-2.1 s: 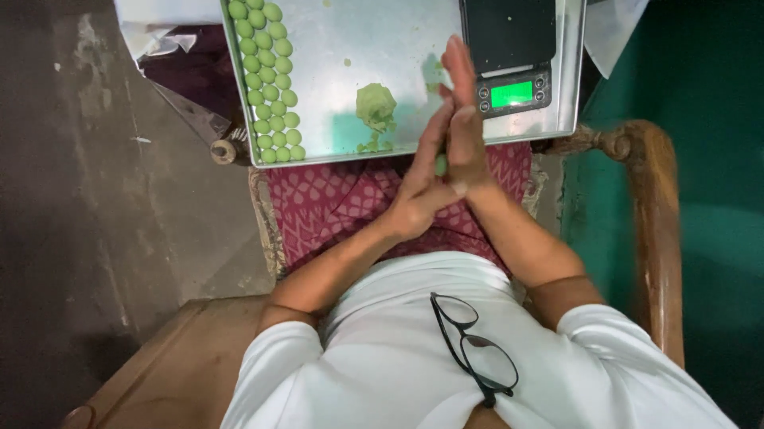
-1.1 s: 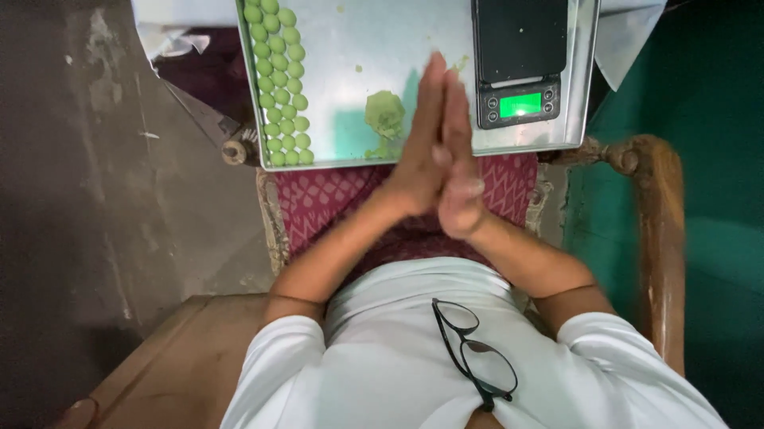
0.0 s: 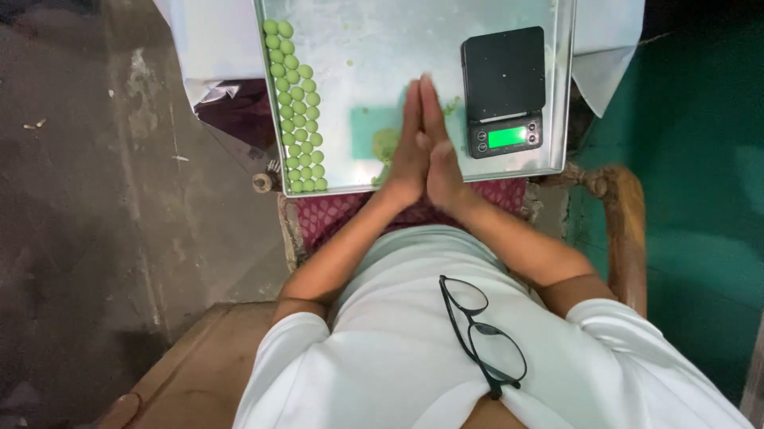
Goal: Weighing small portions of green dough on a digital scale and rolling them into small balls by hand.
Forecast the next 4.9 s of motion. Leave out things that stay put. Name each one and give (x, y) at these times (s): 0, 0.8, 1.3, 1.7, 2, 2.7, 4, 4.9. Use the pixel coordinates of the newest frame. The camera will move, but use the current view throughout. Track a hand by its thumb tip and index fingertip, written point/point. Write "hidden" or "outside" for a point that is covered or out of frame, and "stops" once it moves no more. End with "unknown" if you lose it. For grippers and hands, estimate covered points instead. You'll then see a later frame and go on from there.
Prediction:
left hand: (421, 137)/(409, 87) (398, 123)/(374, 83) (414, 188)/(412, 119) (438, 229)/(440, 147) (430, 181)/(429, 127) (449, 173)/(447, 122) (386, 177)/(377, 150) (395, 152)/(385, 131)
right hand: (444, 141)/(429, 84) (410, 166)/(388, 98) (454, 170)/(449, 99) (457, 195)/(439, 124) (449, 205)/(437, 138) (452, 159)/(416, 126) (317, 34)/(316, 41) (411, 149)/(412, 129)

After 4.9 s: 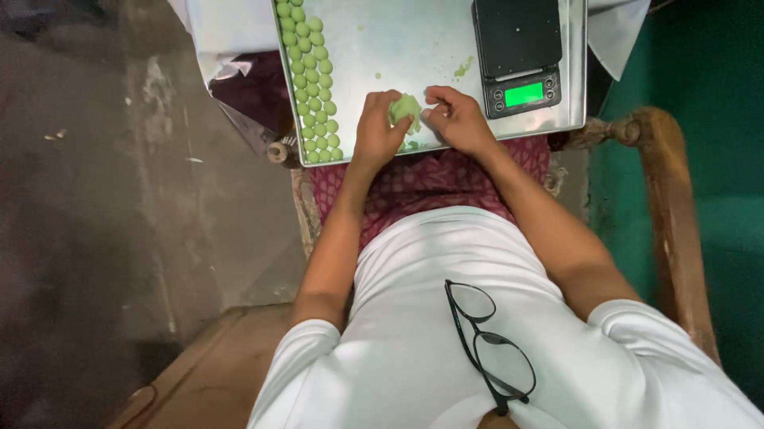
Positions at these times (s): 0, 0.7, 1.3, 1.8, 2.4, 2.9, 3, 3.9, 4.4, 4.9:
green dough portion: hidden hidden hidden (451, 98) (492, 51) (521, 32) stops
left hand: (410, 116)/(399, 95) (412, 103)/(399, 103) (430, 111)/(419, 87) (414, 96)/(402, 85) (412, 109)/(407, 91) (411, 106)/(407, 90) (409, 107)/(404, 89) (410, 115)/(407, 90) (411, 117)/(408, 90) (400, 109)/(394, 86)
right hand: (426, 112)/(427, 92) (416, 121)/(421, 99) (433, 109)/(434, 102) (453, 94)/(459, 88) (491, 57)/(495, 46) (466, 97)/(466, 86) (440, 112)/(440, 102) (421, 112)/(419, 106) (430, 114)/(426, 110) (447, 98)/(442, 89)

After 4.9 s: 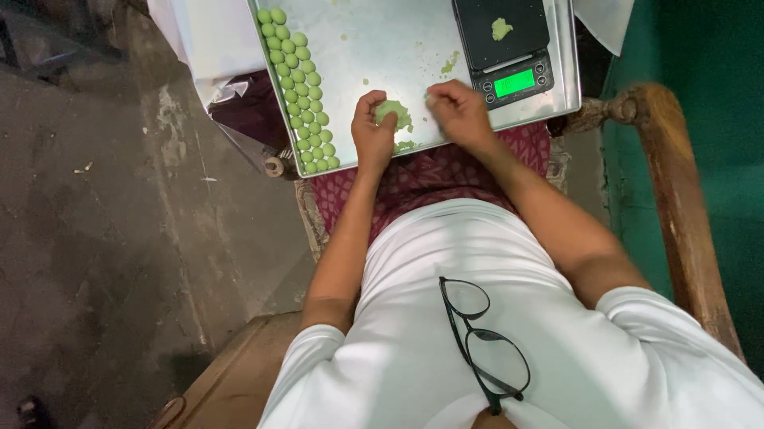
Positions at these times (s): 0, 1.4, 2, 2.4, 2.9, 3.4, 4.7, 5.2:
tiny green dough bit: hidden hidden hidden hidden (487, 38) (466, 8) stops
right hand: (435, 99)/(429, 91) (437, 119)/(438, 117) (430, 123)/(431, 117) (415, 122)/(417, 121) (488, 52)/(483, 37) (465, 99)/(459, 87) (448, 117)/(444, 111) (487, 51)/(495, 20)

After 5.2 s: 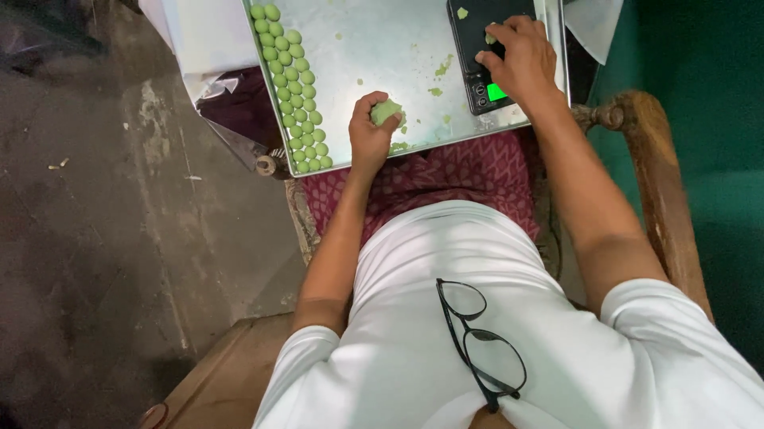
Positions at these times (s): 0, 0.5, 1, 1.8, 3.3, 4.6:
green dough portion: (491, 36) (478, 37) (459, 29) hidden (418, 129) (418, 137)
left hand: (398, 114)/(387, 98) (398, 114)/(387, 98) (399, 115)/(391, 99) (418, 129)/(410, 114) (419, 137)/(411, 122) (410, 139)/(412, 132)
right hand: (481, 56)/(489, 26) (485, 38)/(483, 37) (460, 29)/(457, 17) (454, 21)/(459, 20) (423, 121)/(421, 120) (415, 142)/(417, 129)

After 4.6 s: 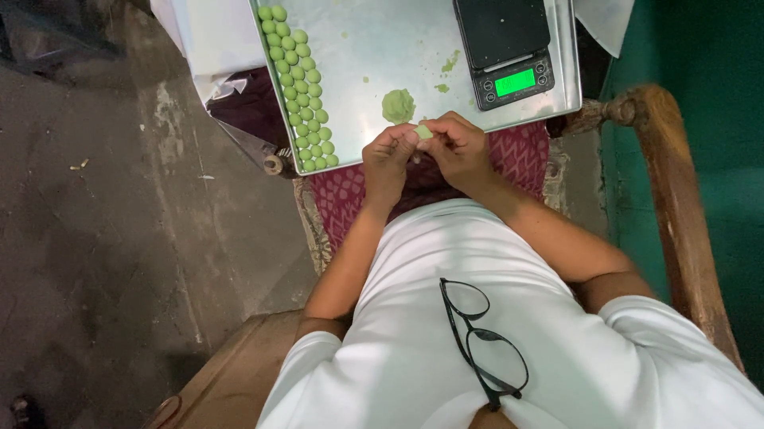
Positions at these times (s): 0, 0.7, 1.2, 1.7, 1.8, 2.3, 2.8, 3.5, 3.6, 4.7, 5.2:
green dough portion: (423, 132) (422, 142) (419, 139) (423, 157) hidden hidden hidden (415, 154) (417, 153) (421, 143) (426, 151)
left hand: (415, 135)/(418, 128) (422, 144)/(426, 134) (420, 147)/(417, 130) (418, 148)/(436, 142) (419, 150)/(436, 138) (415, 141)/(432, 138) (414, 146)/(421, 131) (407, 140)/(413, 147) (407, 140)/(412, 148) (414, 144)/(419, 135) (417, 148)/(427, 134)
right hand: (420, 138)/(422, 125) (428, 141)/(426, 135) (426, 139)/(427, 129) (418, 167)/(416, 143) (418, 161)/(418, 145) (417, 151)/(417, 143) (416, 161)/(406, 148) (413, 162)/(414, 143) (411, 163)/(415, 140) (424, 145)/(422, 134) (424, 155)/(426, 142)

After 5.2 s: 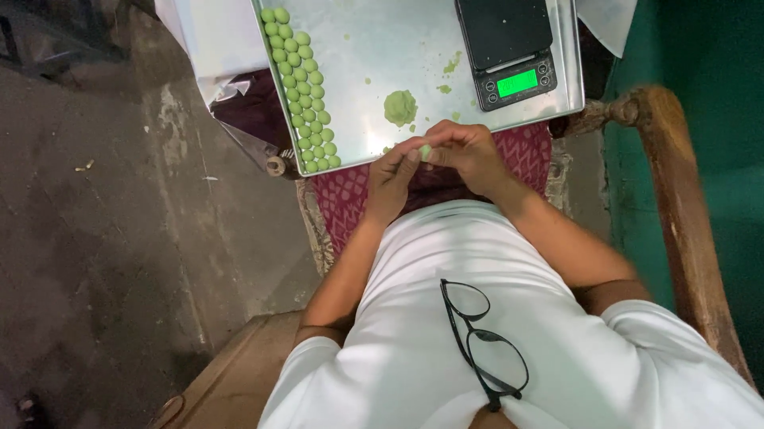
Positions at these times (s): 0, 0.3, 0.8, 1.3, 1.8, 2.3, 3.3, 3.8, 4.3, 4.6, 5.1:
left hand: (416, 149)/(426, 135) (415, 148)/(422, 130) (409, 145)/(422, 134) (419, 147)/(429, 128) (417, 145)/(432, 140) (410, 137)/(430, 140) (416, 145)/(428, 149) (414, 146)/(429, 161) (417, 146)/(433, 156) (409, 142)/(432, 159) (414, 144)/(434, 166)

